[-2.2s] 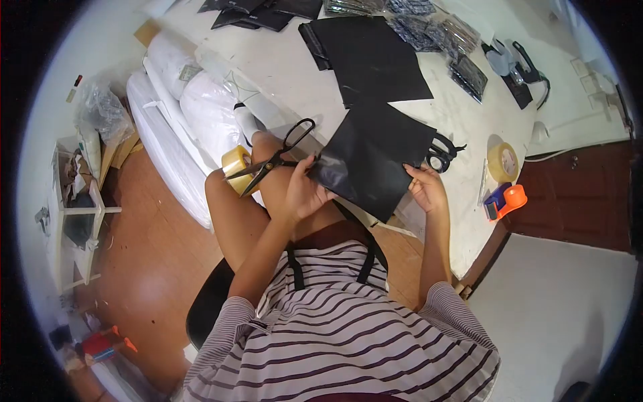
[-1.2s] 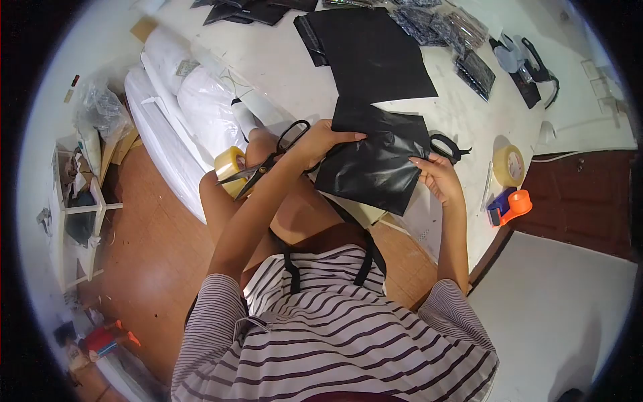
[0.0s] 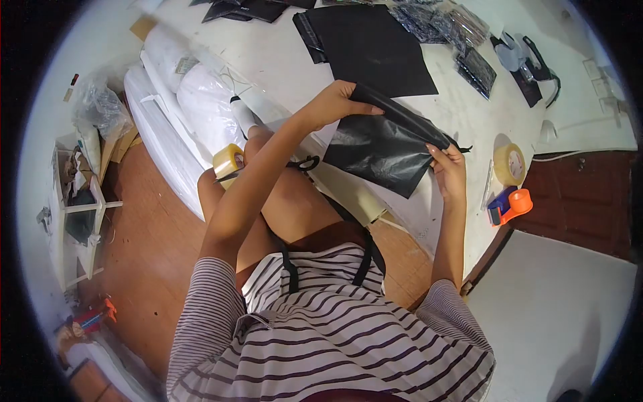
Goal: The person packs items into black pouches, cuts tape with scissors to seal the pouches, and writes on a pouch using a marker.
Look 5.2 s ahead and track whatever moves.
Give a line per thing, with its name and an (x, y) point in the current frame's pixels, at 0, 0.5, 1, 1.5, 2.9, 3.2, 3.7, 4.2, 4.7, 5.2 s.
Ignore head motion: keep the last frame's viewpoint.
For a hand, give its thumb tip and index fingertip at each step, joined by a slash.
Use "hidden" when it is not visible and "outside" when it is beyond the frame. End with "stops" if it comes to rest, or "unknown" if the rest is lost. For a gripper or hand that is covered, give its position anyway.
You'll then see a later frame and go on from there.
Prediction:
black plastic pouch: (387, 142) (382, 152) (382, 157) (378, 158) (382, 142) (377, 145) (369, 151) stops
black tailor scissors: (301, 163) (301, 163) (301, 163) (301, 163) (301, 163) (301, 163) (301, 163) (301, 163) (301, 163) (254, 174)
black tailor scissors with fabric-wrapped handle: (442, 147) (442, 147) (442, 147) (442, 147) (417, 125) (396, 126) stops
left hand: (380, 114)/(384, 107) (355, 147)/(371, 139) (349, 196)/(363, 181) (369, 199)/(393, 191) (388, 182)/(399, 172) (387, 182)/(398, 172) (380, 193)/(391, 174) (319, 214)/(327, 193) (236, 236)/(231, 217) (219, 198)/(206, 182)
right hand: (429, 149)/(428, 138) (430, 176)/(421, 163) (409, 208)/(408, 188) (419, 204)/(415, 193) (438, 148)/(442, 132) (419, 146)/(422, 129) (416, 172)/(418, 148) (400, 185)/(397, 170) (288, 156)/(277, 139) (312, 168)/(278, 143)

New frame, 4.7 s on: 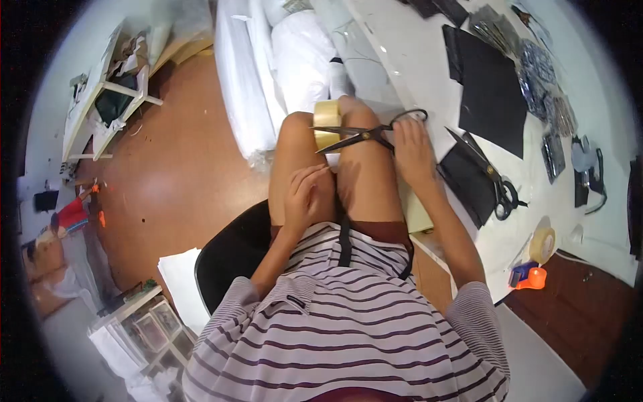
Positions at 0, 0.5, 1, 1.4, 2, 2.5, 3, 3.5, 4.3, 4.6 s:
black tailor scissors: (367, 135) (374, 144) (376, 179) (408, 178) (449, 164) (436, 171) (445, 167) (445, 162) (470, 146) (457, 149)
roll of yellowish clear packing tape: (328, 126) (333, 128) (325, 128) (326, 128) (326, 131) (332, 130) (333, 135) (328, 143) (327, 132) (333, 127)
left hand: (312, 189)/(323, 169) (312, 144)/(308, 121) (320, 135)/(323, 127) (319, 135)/(323, 128) (323, 175)/(330, 166) (329, 111)/(334, 109) (339, 114)/(342, 111) (329, 185)/(336, 178) (327, 102)/(333, 101) (337, 86)/(344, 84)
right hand: (399, 142)/(398, 123) (417, 166)/(405, 128) (414, 212)/(407, 165) (423, 232)/(428, 189) (434, 218)/(442, 200) (427, 225)/(436, 206) (433, 219)/(444, 201) (432, 215)/(444, 199) (452, 208)/(467, 184) (451, 207)/(475, 181)

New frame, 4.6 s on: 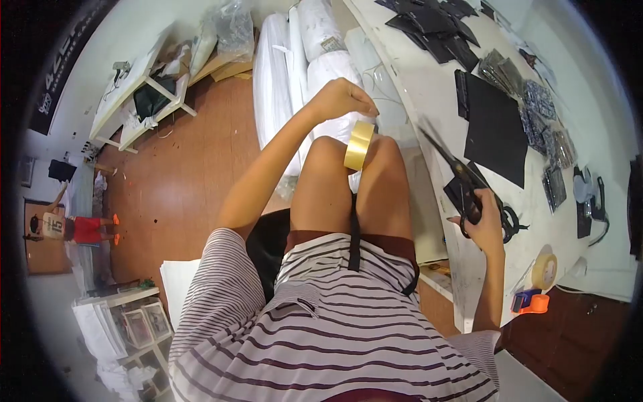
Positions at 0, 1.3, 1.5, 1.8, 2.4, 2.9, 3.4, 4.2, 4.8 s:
black tailor scissors: (461, 172) (398, 136) stops
left hand: (367, 108)/(372, 108) (364, 104)/(366, 102) (362, 103)/(365, 101) (365, 84)/(369, 84) (376, 71)/(382, 72) (382, 86)/(386, 79) (424, 116)/(425, 110) (488, 206)/(492, 202) (482, 204)/(486, 192)
right hand: (454, 217)/(475, 193) (425, 167)/(427, 142) (423, 162)/(423, 142) (429, 161)/(423, 144) (442, 139)/(454, 122) (429, 128)/(432, 126) (471, 179)/(473, 180) (498, 248)/(497, 250) (491, 244)/(498, 252)

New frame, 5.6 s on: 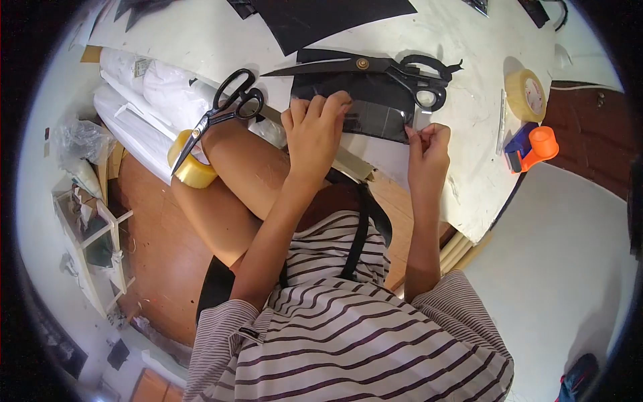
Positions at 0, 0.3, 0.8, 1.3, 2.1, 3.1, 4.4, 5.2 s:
black plastic pouch: (354, 96) (354, 96) (354, 96) (354, 96) (338, 102) (260, 193) (277, 204) (280, 204)
black tailor scissors with fabric-wrapped handle: (363, 63) (363, 63) (363, 63) (359, 65) (417, 58) (429, 61) stops
left hand: (342, 108)/(341, 98) (339, 112)/(341, 99) (350, 127)/(357, 97) (291, 128)/(281, 133) (311, 126)/(313, 139) (233, 201)/(237, 190) (238, 207)/(234, 204) (244, 202)/(244, 203)
right hand: (411, 131)/(423, 133) (411, 139)/(411, 127) (394, 149)/(407, 118) (390, 88)/(393, 66) (389, 47)/(396, 26) (258, 175)/(257, 172) (290, 168)/(279, 169) (294, 178)/(288, 174)

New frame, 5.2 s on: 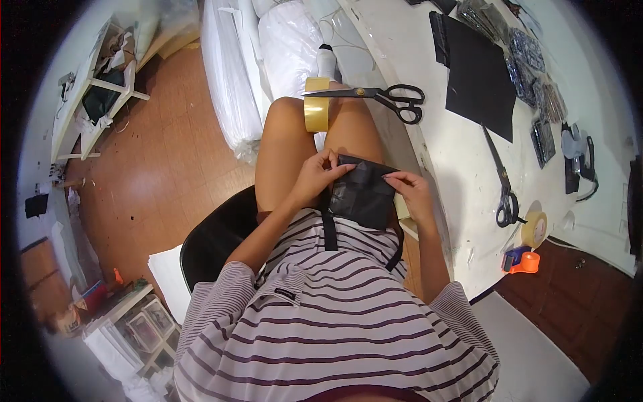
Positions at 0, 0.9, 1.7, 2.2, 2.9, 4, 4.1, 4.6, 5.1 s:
black plastic pouch: (362, 191) (361, 195) (386, 191) (464, 163) (474, 166) (464, 164) (464, 164) (459, 163) (459, 163)
black tailor scissors with fabric-wrapped handle: (502, 175) (502, 175) (502, 175) (502, 175) (505, 174) (484, 149) stops
left hand: (345, 167)/(342, 168) (341, 185)/(349, 173) (363, 178)/(373, 164) (458, 146)/(466, 134) (471, 196)/(485, 171) (466, 198)/(481, 177) (467, 199)/(480, 179) (372, 155)/(386, 132) (310, 108)/(307, 86)
right hand: (391, 181)/(387, 176) (386, 194)/(382, 183) (418, 191)/(421, 174) (485, 180)/(492, 168) (506, 183)/(517, 178) (488, 160)/(489, 147) (489, 159)/(490, 147) (434, 125)/(432, 97) (396, 118)/(391, 95)

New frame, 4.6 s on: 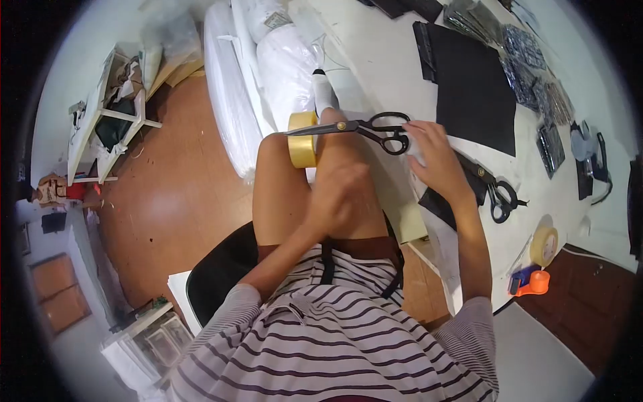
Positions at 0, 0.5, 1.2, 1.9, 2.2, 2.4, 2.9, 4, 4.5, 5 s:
black tailor scissors: (342, 126) (339, 127) (351, 151) (385, 195) (427, 189) (442, 177) (459, 180) (466, 186) (436, 182) (350, 128)
roll of yellowish clear packing tape: (302, 140) (302, 140) (310, 137) (305, 141) (299, 148) (299, 149) (303, 136) (295, 158) (288, 158) (288, 160)
left hand: (353, 194)/(363, 171) (293, 149)/(289, 126) (298, 155)/(298, 137) (292, 139)/(297, 134) (293, 172)/(294, 166) (299, 196)/(299, 191) (289, 142)/(294, 135) (290, 217)/(294, 211) (278, 115)/(283, 107) (248, 114)/(253, 106)
right hand: (418, 155)/(412, 126) (380, 150)/(373, 126) (382, 178)/(389, 146) (378, 235)/(405, 206) (397, 220)/(428, 206) (405, 217)/(437, 200) (417, 221)/(444, 210) (426, 220)/(446, 205) (428, 221)/(455, 193) (380, 170)/(391, 126)

